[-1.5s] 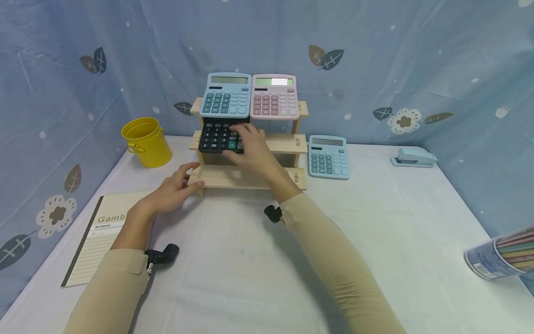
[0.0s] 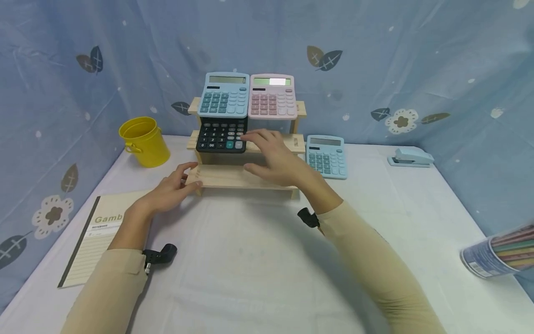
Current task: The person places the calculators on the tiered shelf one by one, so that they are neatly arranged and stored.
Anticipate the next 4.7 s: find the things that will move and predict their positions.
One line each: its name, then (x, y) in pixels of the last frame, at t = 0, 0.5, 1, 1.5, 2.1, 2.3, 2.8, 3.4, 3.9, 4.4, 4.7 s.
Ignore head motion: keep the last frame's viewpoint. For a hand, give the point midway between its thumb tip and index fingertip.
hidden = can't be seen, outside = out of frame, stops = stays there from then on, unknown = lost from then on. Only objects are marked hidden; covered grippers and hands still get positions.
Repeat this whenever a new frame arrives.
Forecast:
right hand: (243, 151) (269, 155) (301, 145) (316, 141) (324, 146) (323, 149) (321, 147) (319, 151) (319, 151) (322, 151) (329, 149)

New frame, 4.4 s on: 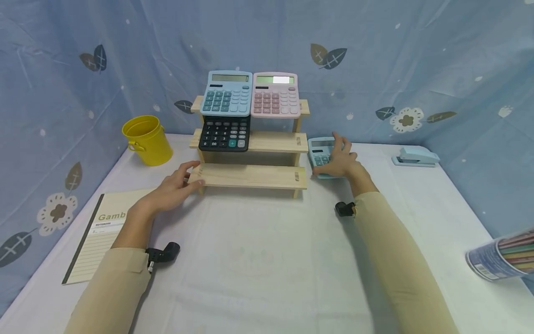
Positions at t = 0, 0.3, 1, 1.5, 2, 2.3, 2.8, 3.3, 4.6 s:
light blue calculator: (329, 157) (334, 154) (344, 143) (337, 149) (314, 159) (303, 164) (291, 159) (282, 150) (273, 138)
right hand: (325, 150) (332, 148) (341, 142) (333, 149) (311, 163) (299, 169) (287, 165) (279, 155) (272, 145)

